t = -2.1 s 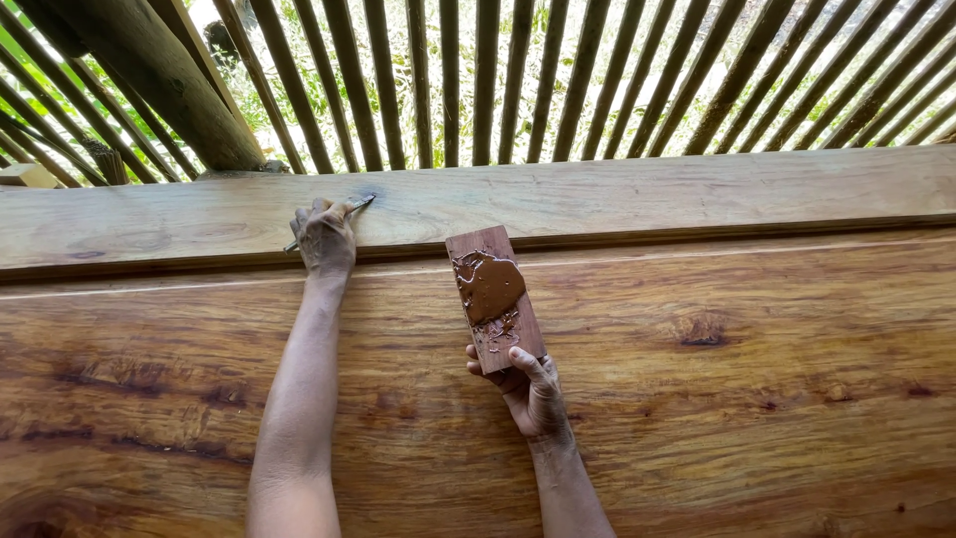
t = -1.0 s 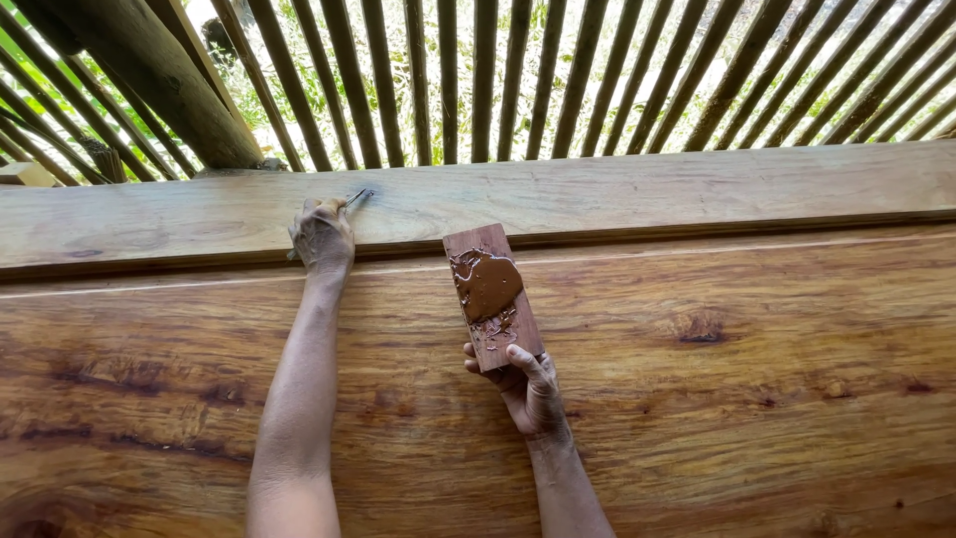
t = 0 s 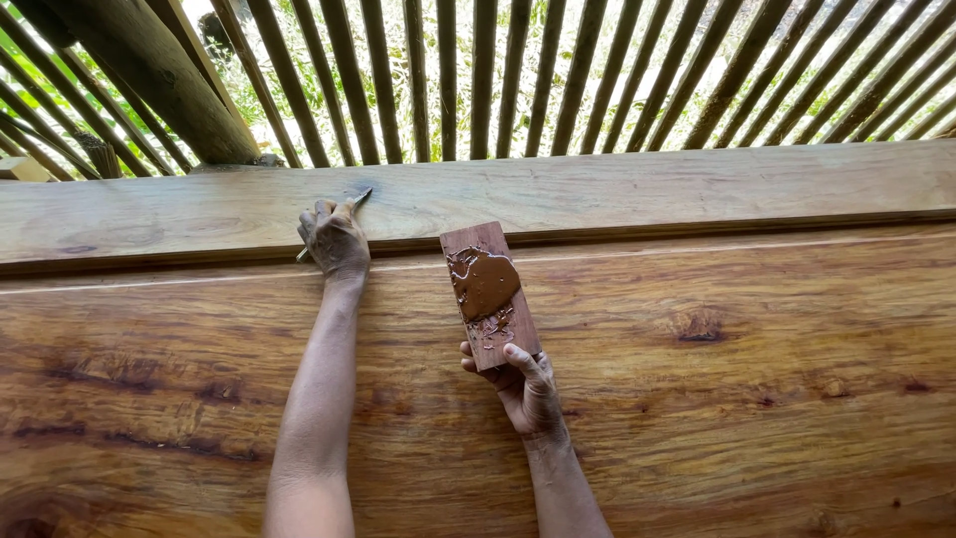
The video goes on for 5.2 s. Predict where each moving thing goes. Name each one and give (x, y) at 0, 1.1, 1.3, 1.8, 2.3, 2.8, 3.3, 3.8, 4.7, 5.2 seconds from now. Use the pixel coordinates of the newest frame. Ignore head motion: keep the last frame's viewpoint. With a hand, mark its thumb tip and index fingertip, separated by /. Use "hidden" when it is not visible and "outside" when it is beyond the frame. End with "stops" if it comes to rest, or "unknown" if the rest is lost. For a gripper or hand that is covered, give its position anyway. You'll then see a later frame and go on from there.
thin wooden applicator stick: (335, 224) (329, 219) (327, 219) (324, 217) (320, 180) (304, 177) (377, 271) (380, 271) (321, 213) (322, 212)
left hand: (345, 209)/(352, 208) (343, 207)/(348, 203) (340, 208)/(347, 206) (338, 207)/(347, 206) (334, 183)/(343, 193) (321, 182)/(327, 180) (405, 273)/(408, 274) (407, 280)/(405, 281) (343, 204)/(342, 198) (339, 200)/(345, 197)

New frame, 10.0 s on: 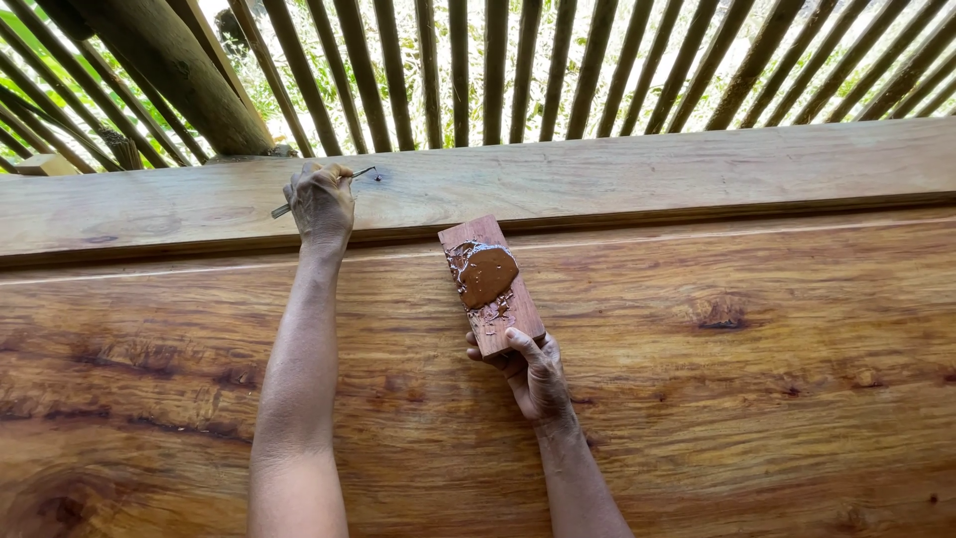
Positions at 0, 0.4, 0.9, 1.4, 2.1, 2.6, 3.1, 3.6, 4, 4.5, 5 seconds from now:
thin wooden applicator stick: (324, 188) (323, 193) (326, 198) (394, 263) (370, 315) (415, 353) (446, 337) (521, 361) outside outside outside
wooden block with brown putty: (491, 285) (491, 285) (492, 286) (493, 283) (495, 280) (509, 281) (510, 272) (515, 264) (499, 273) (555, 251) (771, 436)
left hand: (347, 179)/(349, 177) (345, 182)/(348, 183) (343, 181)/(348, 181) (420, 258)/(425, 249) (403, 308)/(406, 307) (426, 341)/(436, 327) (450, 329)/(456, 315) (524, 356)/(525, 341) outside/(627, 532) outside outside
right hand: (510, 331)/(506, 319) (510, 331)/(507, 319) (511, 331)/(507, 321) (511, 330)/(508, 319) (517, 329)/(505, 310) (535, 330)/(520, 317) (543, 319)/(527, 299) (551, 313)/(551, 314) (521, 329)/(518, 283) (593, 314)/(577, 256) unknown

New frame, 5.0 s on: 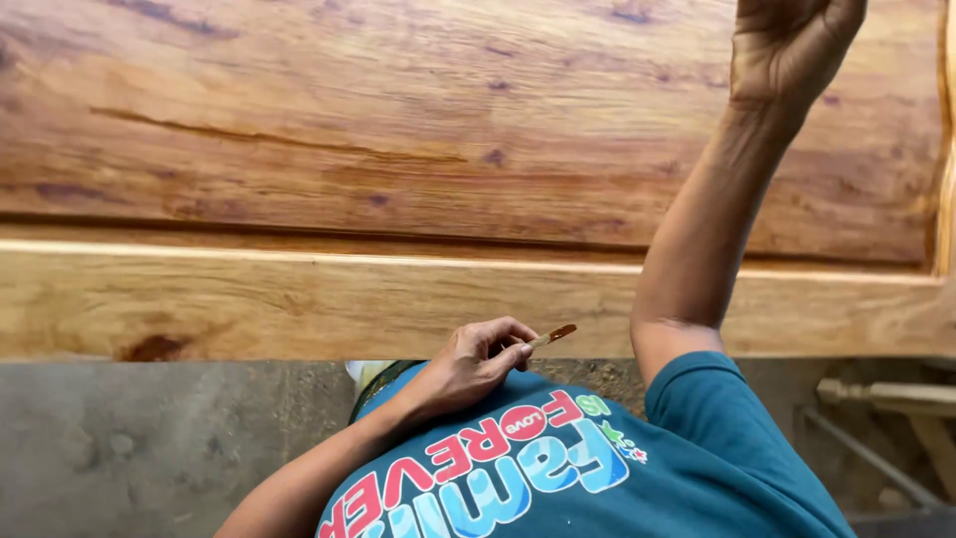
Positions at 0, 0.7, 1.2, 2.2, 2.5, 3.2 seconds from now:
thin wooden applicator stick: (523, 350) (392, 305) (443, 278) (407, 85) (442, 101) (478, 195)
wooden block with brown putty: outside (854, 240) outside (822, 116) (837, 130) (938, 229)
left hand: (527, 346)/(537, 347) (390, 288)/(404, 275) (445, 259)/(456, 255) (413, 90)/(412, 83) (448, 112)/(446, 105) (484, 176)/(489, 175)

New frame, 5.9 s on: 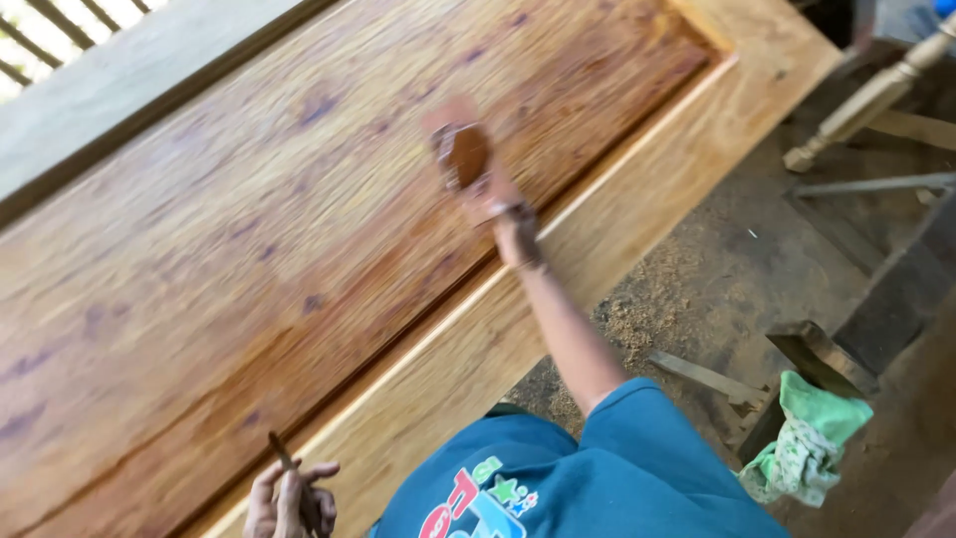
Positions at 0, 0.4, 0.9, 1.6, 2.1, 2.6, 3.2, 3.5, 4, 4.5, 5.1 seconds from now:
thin wooden applicator stick: (297, 486) (313, 458) (302, 427) (284, 380) (340, 378) (352, 476) outside outside outside outside outside
wooden block with brown putty: (469, 160) (491, 157) (360, 211) (328, 193) (325, 193) (295, 276) outside outside outside outside outside
left hand: (286, 478)/(291, 464) (304, 444)/(310, 432) (294, 426)/(301, 416) (283, 374)/(287, 364) (337, 377)/(343, 365) (341, 476)/(348, 454) outside outside outside outside outside
right hand: (496, 205)/(495, 207) (502, 204)/(504, 159) (394, 246)/(370, 212) (367, 222)/(345, 203) (371, 221)/(339, 188) (345, 310)/(308, 263) outside/(262, 517) outside outside outside outside

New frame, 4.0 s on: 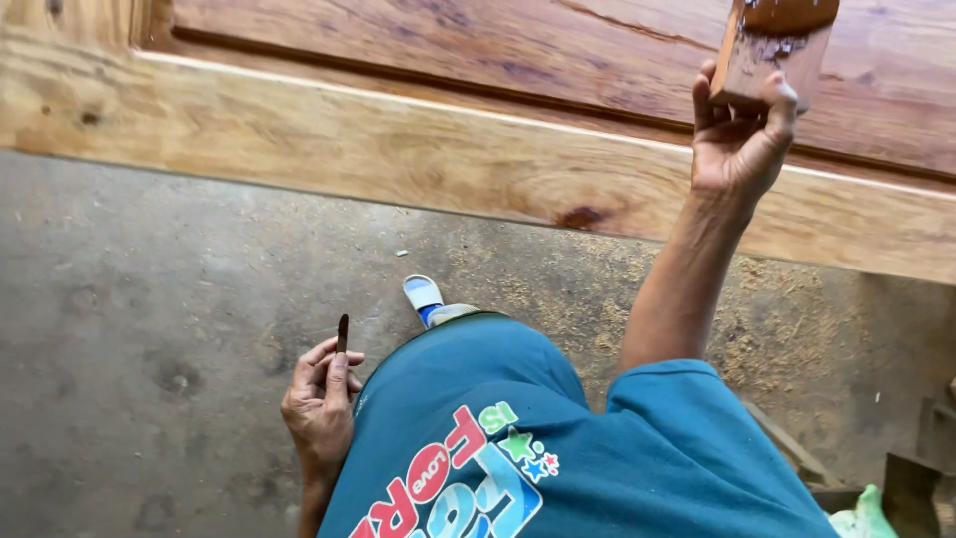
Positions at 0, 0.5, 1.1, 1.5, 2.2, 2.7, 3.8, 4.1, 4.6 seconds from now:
thin wooden applicator stick: (339, 363) (242, 266) outside outside outside outside outside outside outside
wooden block with brown putty: (777, 30) (672, 30) (360, 106) outside outside (160, 17) (165, 24) (176, 10) (178, 15)
left hand: (343, 360)/(340, 340) (242, 264)/(248, 245) outside outside outside outside outside outside outside
right hand: (768, 85)/(769, 66) (652, 77)/(684, 48) (344, 161)/(373, 152) (299, 32)/(336, 17) (51, 2)/outside (86, 33)/(159, 59) (83, 31)/(147, 56) (95, 22)/(154, 41) (99, 27)/(155, 44)

